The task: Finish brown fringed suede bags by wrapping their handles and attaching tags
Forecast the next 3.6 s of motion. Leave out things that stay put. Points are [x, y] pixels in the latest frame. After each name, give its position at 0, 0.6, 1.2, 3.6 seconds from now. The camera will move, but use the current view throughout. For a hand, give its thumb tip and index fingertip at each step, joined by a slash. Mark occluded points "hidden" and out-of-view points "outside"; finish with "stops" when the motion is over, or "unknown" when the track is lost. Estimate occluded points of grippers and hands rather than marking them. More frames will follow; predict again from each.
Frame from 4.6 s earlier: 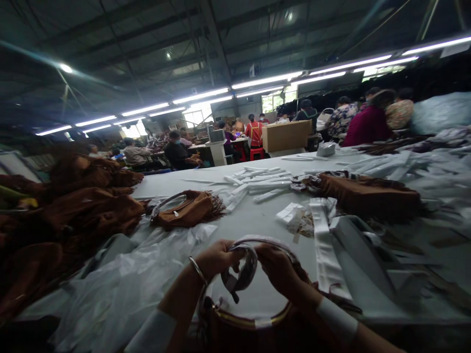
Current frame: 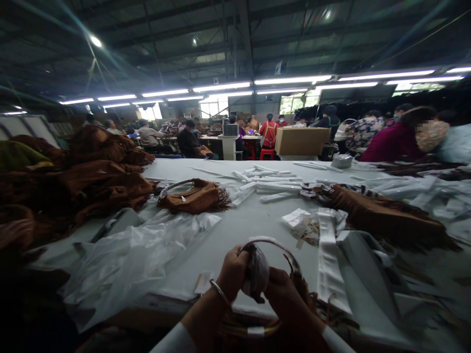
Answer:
right hand: [253, 281]/[257, 289] [260, 282]/[252, 280] [267, 277]/[265, 257] [270, 270]/[267, 265]

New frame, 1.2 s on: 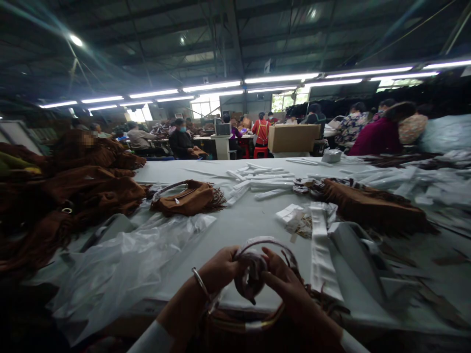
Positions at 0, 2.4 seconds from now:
coiled strap in white wrapping: [249, 275] [245, 261]

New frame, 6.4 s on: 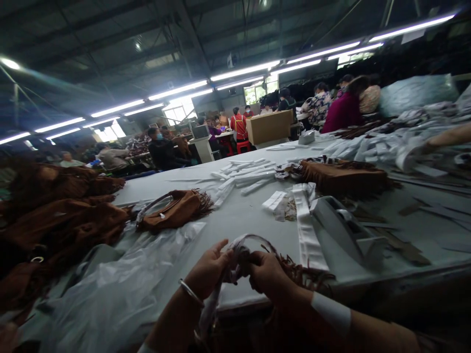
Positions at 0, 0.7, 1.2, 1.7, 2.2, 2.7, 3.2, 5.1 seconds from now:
brown fringed suede bag: [269, 329] [261, 330] [265, 328] [264, 331] [264, 328] [268, 325] [269, 324] [297, 287]
coiled strap in white wrapping: [237, 263] [231, 268] [238, 271] [241, 281] [240, 282] [245, 289] [243, 286] [248, 264]
left hand: [237, 250]/[237, 244] [233, 255]/[235, 263] [241, 271]/[241, 278] [243, 273]/[242, 287] [238, 271]/[241, 282] [243, 282]/[246, 290] [242, 279]/[241, 290] [246, 257]/[247, 272]
right hand: [239, 263]/[241, 270] [234, 269]/[235, 270] [240, 261]/[236, 268] [239, 267]/[233, 259] [237, 267]/[233, 266] [240, 270]/[242, 274] [243, 268]/[249, 280] unknown

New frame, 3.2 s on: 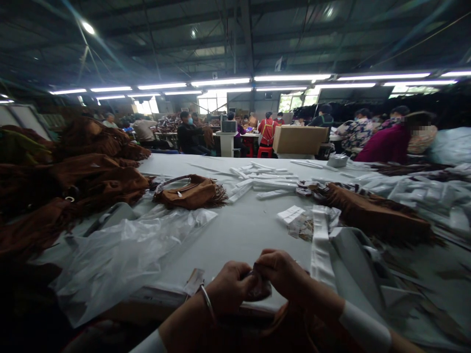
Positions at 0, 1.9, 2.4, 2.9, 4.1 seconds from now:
brown fringed suede bag: [280, 333] [315, 307] [315, 308] [316, 308] [276, 329]
coiled strap in white wrapping: [257, 285] [266, 267] [266, 263] [266, 260] [258, 259]
left hand: [259, 279]/[254, 289] [267, 259]/[261, 274] unknown

